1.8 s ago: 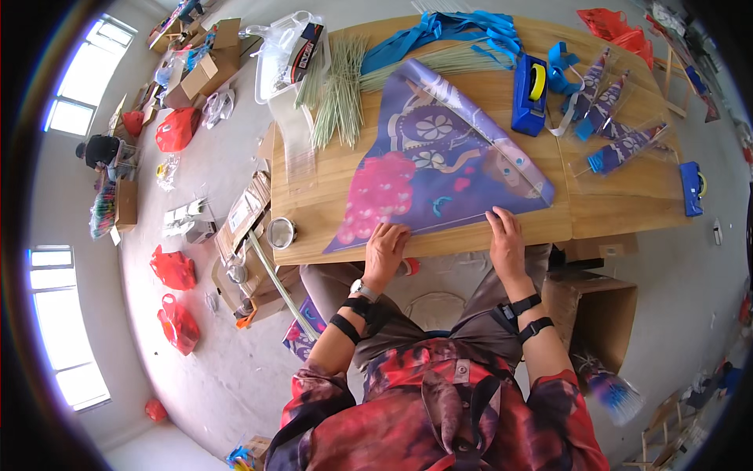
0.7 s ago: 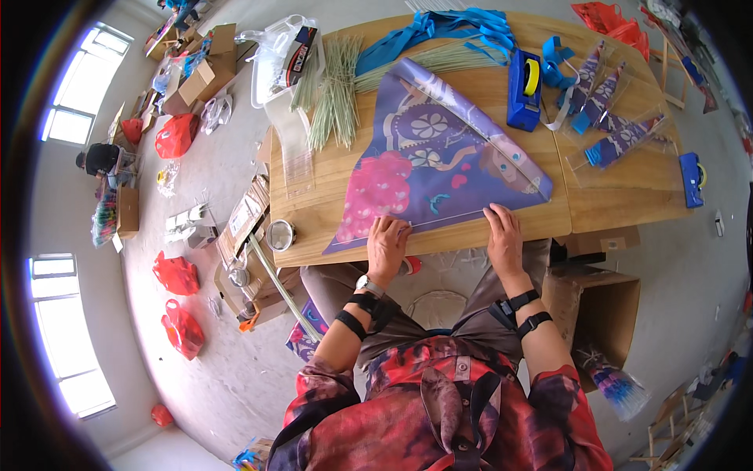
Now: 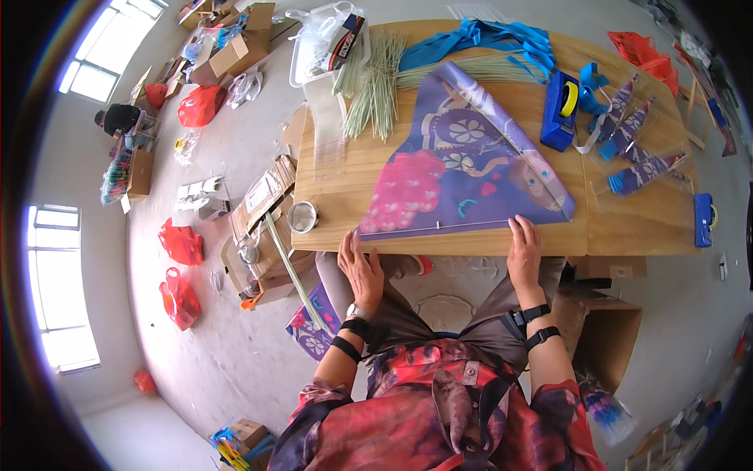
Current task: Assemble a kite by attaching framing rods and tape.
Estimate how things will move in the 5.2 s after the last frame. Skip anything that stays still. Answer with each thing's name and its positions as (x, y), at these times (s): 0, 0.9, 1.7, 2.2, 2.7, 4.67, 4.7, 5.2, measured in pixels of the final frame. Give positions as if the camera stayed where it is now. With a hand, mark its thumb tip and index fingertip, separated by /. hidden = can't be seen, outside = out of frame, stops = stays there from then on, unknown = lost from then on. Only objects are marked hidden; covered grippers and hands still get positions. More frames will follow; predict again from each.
long clear tape strip: hidden hidden (549, 137) (546, 190) (536, 217) (434, 238) stops
left hand: (373, 251)/(357, 231) (374, 252)/(355, 232) (545, 137)/(547, 143) (537, 134)/(543, 139) (550, 130)/(549, 136) (342, 236)/(340, 233) (343, 239)/(340, 236) (348, 247)/(345, 245)
right hand: (515, 238)/(513, 219) (519, 231)/(522, 213) (560, 129)/(559, 133) (550, 236)/(545, 239) (511, 298)/(510, 297) (514, 248)/(517, 243) (514, 248)/(516, 244) (521, 237)/(522, 236)

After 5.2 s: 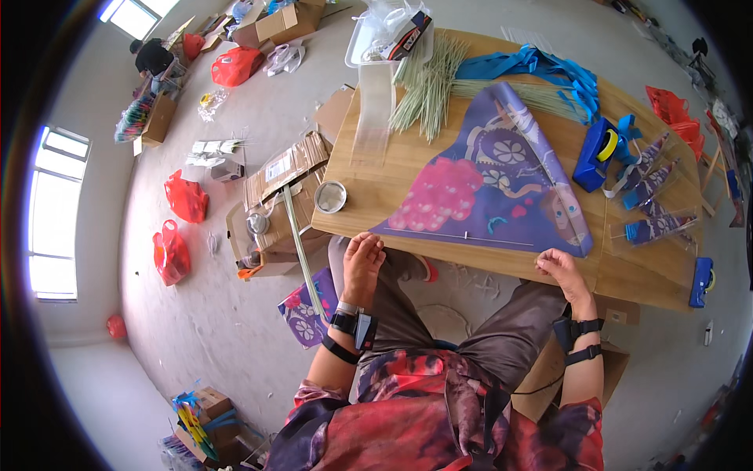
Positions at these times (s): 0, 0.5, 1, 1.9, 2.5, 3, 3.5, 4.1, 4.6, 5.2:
left hand: (370, 238)/(368, 235) (371, 232)/(370, 229) (377, 230)/(365, 223) stops
right hand: (539, 263)/(539, 263) (538, 253)/(538, 253) (539, 250)/(549, 237) (538, 246)/(548, 238) (536, 245)/(546, 239) (535, 245)/(543, 240) stops

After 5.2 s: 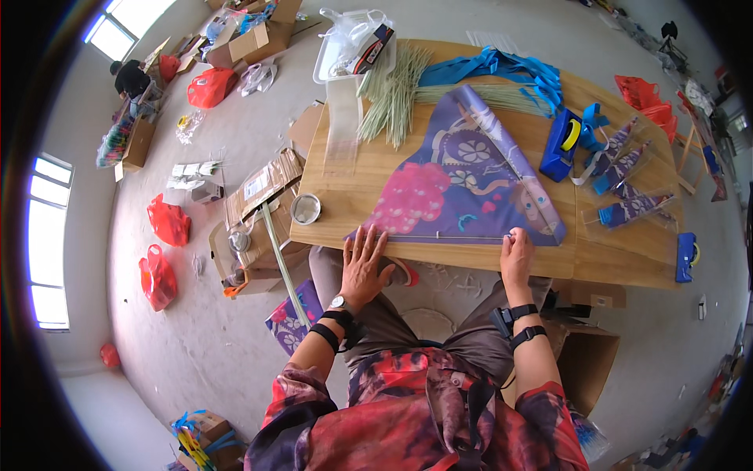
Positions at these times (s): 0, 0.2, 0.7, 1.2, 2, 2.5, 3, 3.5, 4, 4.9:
short clear tape piece: hidden hidden hidden hidden hidden hidden hidden (564, 166) (562, 168) (450, 235)
right hand: (506, 238)/(511, 233) (506, 237)/(511, 232) (513, 239)/(523, 233) (449, 250)/(442, 236) (521, 257)/(516, 243) (478, 262)/(472, 241) (574, 171)/(575, 171) (566, 163)/(566, 166) (566, 170)/(566, 173) (458, 229)/(450, 237)

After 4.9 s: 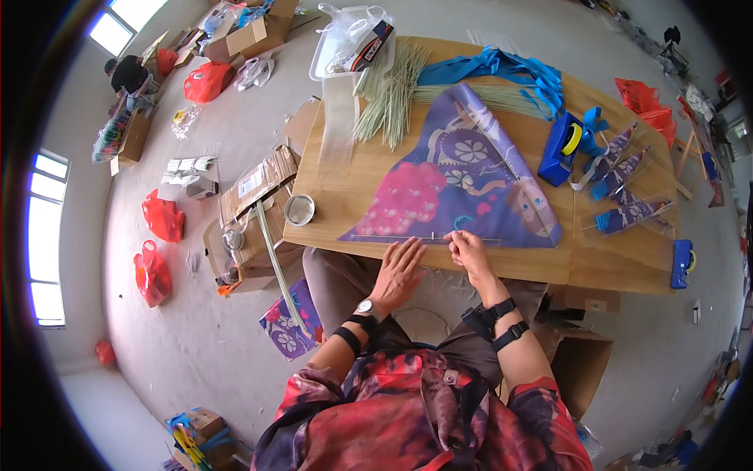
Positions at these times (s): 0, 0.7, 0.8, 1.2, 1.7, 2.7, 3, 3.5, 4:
left hand: (422, 273)/(424, 245) (428, 270)/(427, 244) (427, 269)/(428, 244) (431, 269)/(437, 243) (433, 270)/(438, 244) (405, 246)/(399, 225) stops
right hand: (453, 232)/(445, 240) (450, 231)/(441, 239) (450, 231)/(441, 238) (449, 231)/(441, 237) (442, 226)/(450, 224) (553, 180)/(554, 182) (566, 165)/(565, 168) (571, 166)/(572, 172) (559, 174)/(560, 179)

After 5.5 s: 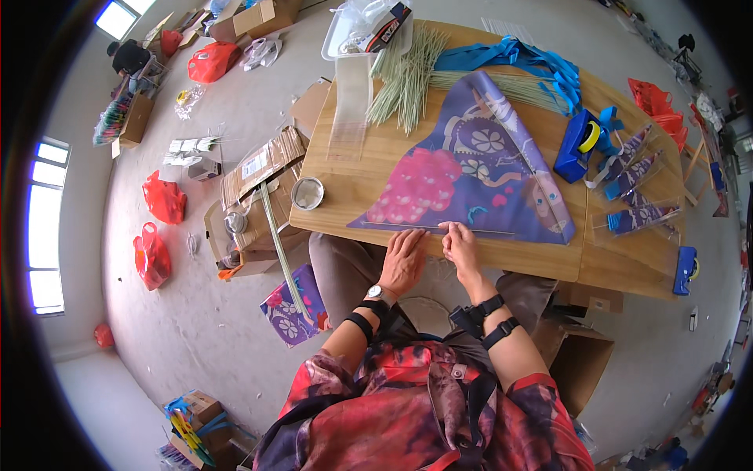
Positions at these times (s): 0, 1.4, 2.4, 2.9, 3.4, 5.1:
purple printed kite sail: (476, 171) (476, 171) (460, 201) (476, 191) (568, 214) (477, 169)
thin pale framing rod: (437, 228) (437, 228) hidden hidden hidden (416, 101)
left hand: (423, 254)/(428, 232) (429, 258)/(434, 233) (398, 228)/(398, 225) (455, 208)/(435, 193) (543, 220)/(555, 204) (382, 161)/(375, 148)
right hand: (451, 223)/(440, 227) (438, 217)/(451, 212) (508, 240)/(524, 227) (505, 245)/(523, 228) (553, 240)/(549, 231) (468, 246)/(476, 218)

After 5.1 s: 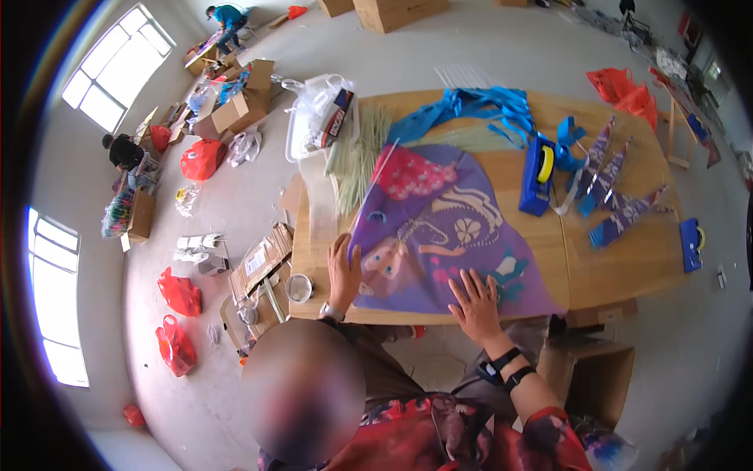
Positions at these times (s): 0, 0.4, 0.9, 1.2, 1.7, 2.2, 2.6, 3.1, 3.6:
thin pale framing rod: (369, 188) (353, 213) hidden hidden hidden hidden hidden hidden hidden
thin pale framing rod: hidden (443, 292) (475, 315) (484, 308) (486, 300) stops
left hand: (355, 249)/(347, 237) (406, 327)/(410, 312) (458, 325)/(460, 314) (474, 314)/(476, 310) (481, 302)/(484, 298) (482, 302)/(482, 300) (482, 298)/(485, 289) (478, 300)/(483, 286) (475, 301)/(478, 287)
right hand: (452, 306)/(452, 280) (458, 302)/(462, 277) (510, 303)/(501, 306) (521, 309)/(516, 309) (554, 311)/(557, 298) (547, 312)/(550, 296) stops

